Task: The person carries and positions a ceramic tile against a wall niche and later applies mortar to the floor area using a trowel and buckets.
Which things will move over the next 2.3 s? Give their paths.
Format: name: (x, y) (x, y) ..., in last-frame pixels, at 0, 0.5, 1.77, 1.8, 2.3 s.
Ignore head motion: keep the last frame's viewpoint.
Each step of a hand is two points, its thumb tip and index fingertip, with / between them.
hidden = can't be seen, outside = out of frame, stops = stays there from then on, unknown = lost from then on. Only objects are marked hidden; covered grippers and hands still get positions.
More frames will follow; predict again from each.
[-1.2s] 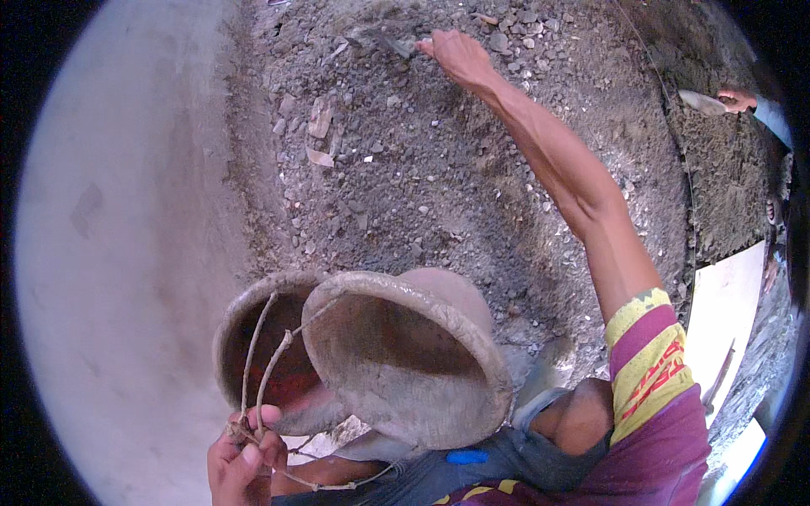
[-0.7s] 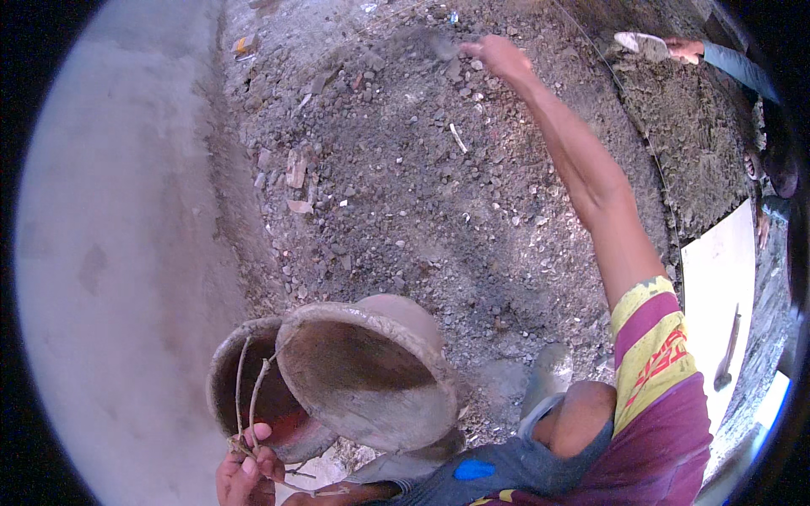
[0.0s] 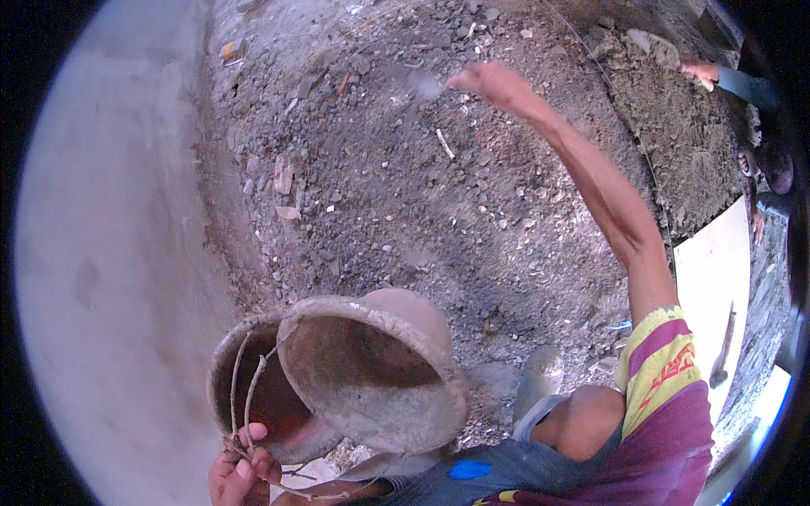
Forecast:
pair of mortar-stained buckets with rope handles: (342, 377) (338, 375) (334, 386) (334, 393) (321, 382)
small metal trowel: (430, 87) (361, 103) (327, 197) (328, 179) (422, 109)
left hand: (245, 463)/(260, 425) (248, 459)/(264, 424) (251, 479)/(268, 439) (251, 481)/(269, 441) (251, 472)/(263, 429)
right hand: (454, 80)/(473, 79) (385, 92)/(405, 90) (347, 190)/(354, 182) (351, 166)/(361, 159) (443, 112)/(453, 108)

